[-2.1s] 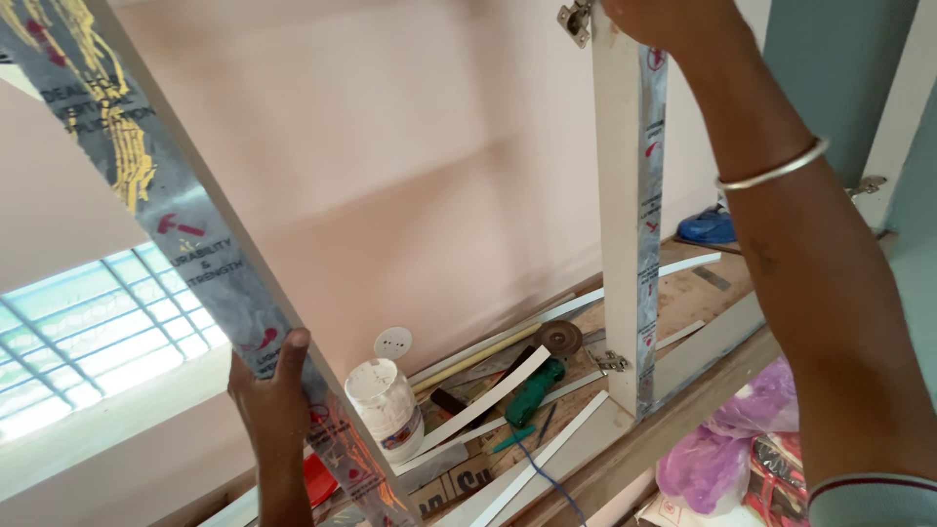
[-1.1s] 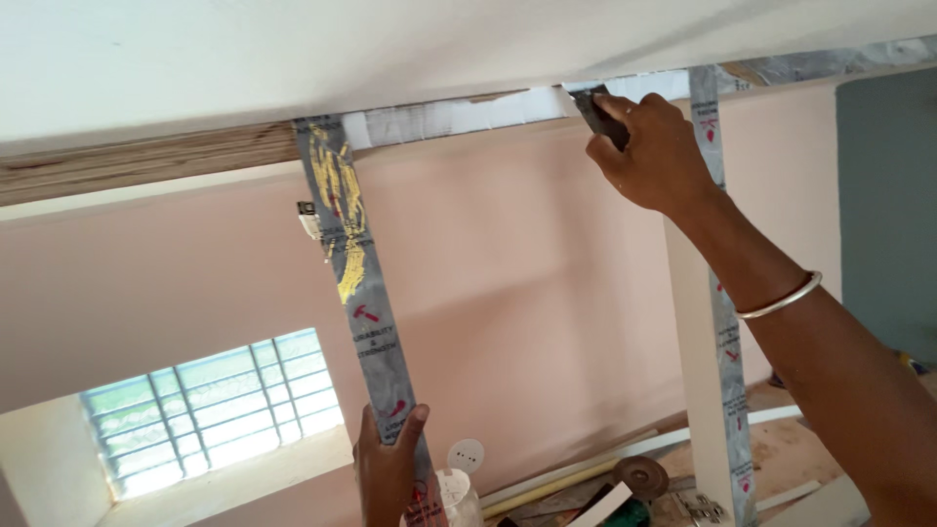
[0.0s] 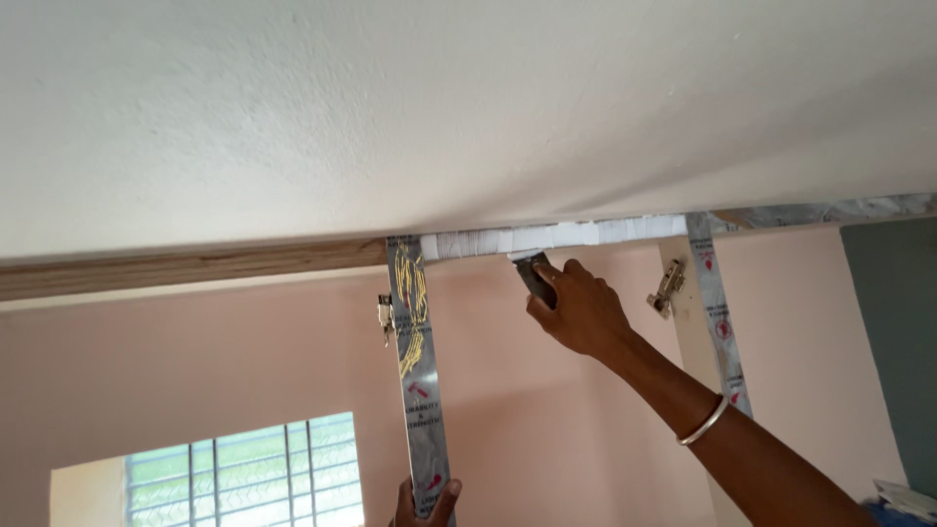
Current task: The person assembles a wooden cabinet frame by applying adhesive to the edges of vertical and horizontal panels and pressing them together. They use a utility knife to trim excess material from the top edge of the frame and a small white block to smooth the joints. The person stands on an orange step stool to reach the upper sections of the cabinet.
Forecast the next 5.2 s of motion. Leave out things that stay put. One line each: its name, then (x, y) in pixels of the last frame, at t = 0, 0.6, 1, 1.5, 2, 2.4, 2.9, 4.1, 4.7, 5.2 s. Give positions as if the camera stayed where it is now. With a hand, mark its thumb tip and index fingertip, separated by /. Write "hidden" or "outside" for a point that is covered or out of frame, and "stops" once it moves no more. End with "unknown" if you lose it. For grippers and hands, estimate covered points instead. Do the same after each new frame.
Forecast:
flat rectangular glue spreader: (537, 281) (526, 292) (552, 252) (582, 245) (608, 244) (613, 278) (519, 267) (435, 265) (438, 288) (460, 263)
right hand: (531, 297)/(544, 276) (522, 303)/(537, 273) (546, 272)/(561, 249) (575, 261)/(588, 234) (601, 265)/(612, 245) (610, 291)/(617, 263) (511, 283)/(526, 263) (420, 284)/(445, 254) (421, 313)/(449, 275) (446, 279)/(466, 249)

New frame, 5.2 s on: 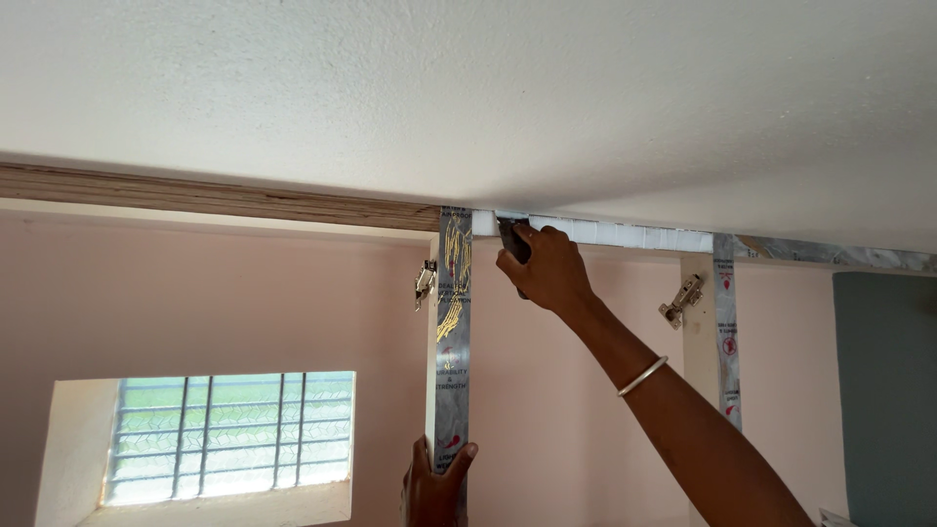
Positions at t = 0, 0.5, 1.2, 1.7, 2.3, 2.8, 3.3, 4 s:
flat rectangular glue spreader: (514, 242) (503, 241) (532, 242) (544, 274) (571, 309) (725, 525) outside (718, 280)
right hand: (500, 254)/(519, 230) (489, 255)/(509, 232) (516, 254)/(535, 240) (528, 285)/(548, 267) (560, 322)/(574, 309) (729, 489)/(699, 475) outside (711, 293)/(722, 269)

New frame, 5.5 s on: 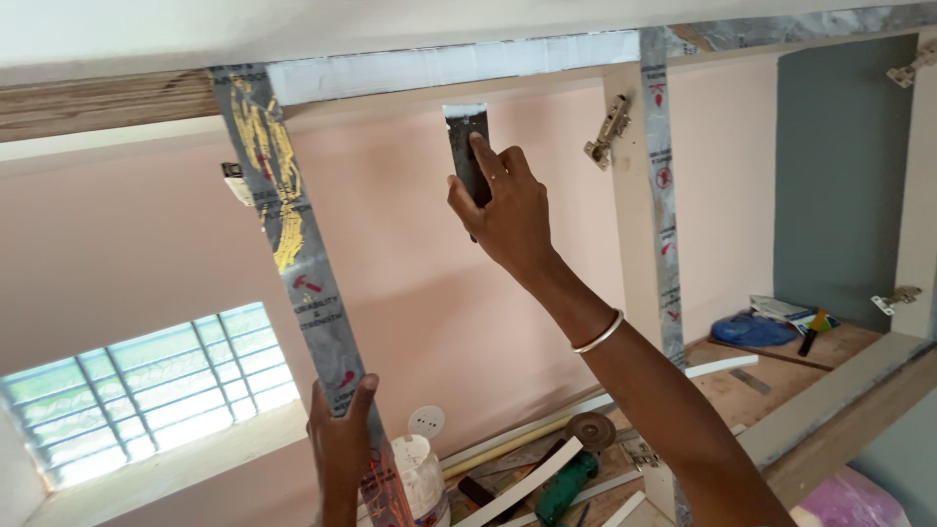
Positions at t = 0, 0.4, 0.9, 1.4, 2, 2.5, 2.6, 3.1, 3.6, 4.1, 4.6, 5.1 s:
flat rectangular glue spreader: (470, 158) (461, 245) (575, 499) outside outside outside outside outside outside (635, 525) (647, 481) outside
green angle grinder with blue cord: (571, 477) (571, 477) (571, 477) (571, 477) (571, 477) (571, 477) (571, 477) (571, 477) (571, 477) (571, 477) (571, 477) (590, 455)
left hand: (372, 377)/(347, 380) (374, 376)/(351, 382) (365, 383)/(308, 373) (336, 485)/(289, 489) outside outside outside outside outside outside (575, 526)/(547, 508) (593, 494)/(570, 493)
right hand: (452, 182)/(473, 135) (455, 277)/(469, 225) (592, 516)/(581, 493) outside outside outside outside outside outside/(637, 526) outside (644, 505)/(625, 525) outside

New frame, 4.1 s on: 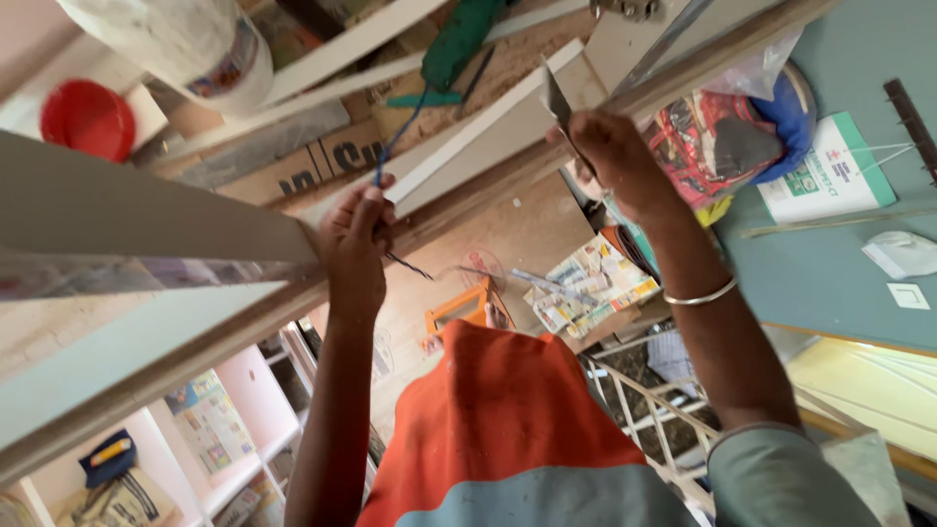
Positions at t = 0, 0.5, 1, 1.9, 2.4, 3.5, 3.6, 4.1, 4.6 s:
flat rectangular glue spreader: (565, 124) (643, 121) (704, 316) (815, 394) (825, 441) (756, 346) (767, 327) (610, 226) (439, 230)
green angle grinder with blue cord: (463, 35) (463, 35) outside (693, 215) outside outside outside hidden hidden
left hand: (374, 194)/(393, 188) (472, 101)/(433, 71) (506, 38)/(470, 31) (634, 264)/(606, 241) outside (734, 64)/outside (707, 128)/(710, 74) (460, 315)/(452, 292) (399, 281)/(349, 251)
right hand: (561, 132)/(572, 152) (621, 174)/(569, 188) (681, 353)/(634, 342) (773, 439)/(726, 405) (777, 470)/(735, 431) (741, 374)/(694, 339) (759, 353)/(705, 323) (637, 239)/(602, 238) (472, 209)/(462, 201)

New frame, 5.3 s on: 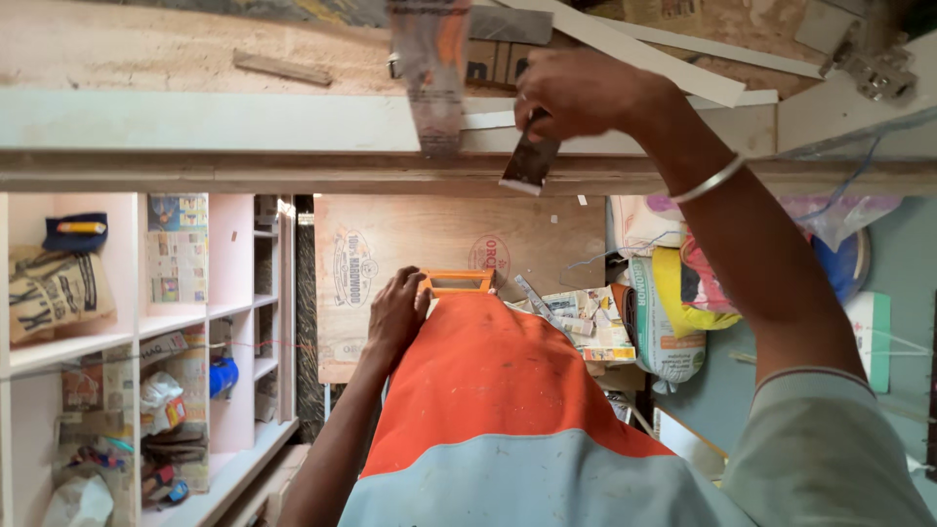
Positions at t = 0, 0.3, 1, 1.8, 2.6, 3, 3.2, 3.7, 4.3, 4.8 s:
flat rectangular glue spreader: (531, 155) (488, 138) (518, 104) (555, 229) (501, 205) (491, 193) (491, 191) (496, 204) (475, 197) (478, 192)
left hand: (427, 290)/(420, 278) (380, 321)/(372, 312) (376, 315)/(369, 306) (370, 76)/outside (394, 57)/outside (403, 47)/outside (393, 50)/outside (402, 50)/outside (411, 75)/outside (416, 71)/(333, 3)
right hand: (534, 140)/(527, 131) (485, 122)/(481, 107) (531, 94)/(543, 78) (579, 232)/(513, 225) (527, 201)/(497, 198) (514, 187)/(485, 181) (518, 184)/(487, 177) (522, 197)/(488, 190) (500, 187)/(473, 182) (504, 178)/(474, 174)

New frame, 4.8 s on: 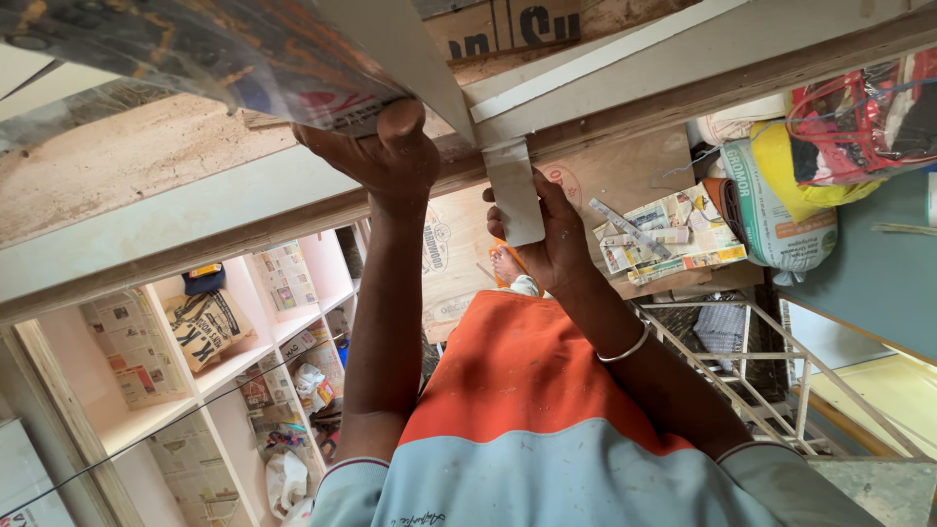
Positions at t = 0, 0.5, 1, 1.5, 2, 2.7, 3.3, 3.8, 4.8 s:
flat rectangular glue spreader: (514, 192) (543, 196) (548, 182) (575, 175) (602, 167) (628, 156) (654, 141) (671, 125) (607, 150)
left hand: (401, 124)/(298, 71) (397, 122)/(311, 62) (390, 92)/(368, 74) (380, 129)/(297, 63) (366, 133)/(257, 78) (347, 126)/(284, 73) (316, 121)/(266, 90) (317, 133)/(261, 97) (348, 95)/(313, 70)
right hand: (539, 169)/(505, 174) (571, 179)/(537, 176) (578, 162)/(542, 164) (606, 156)/(567, 159) (638, 150)/(595, 154) (665, 134)/(618, 136) (696, 119)/(649, 118) (710, 103)/(664, 105) (642, 129)/(596, 132)

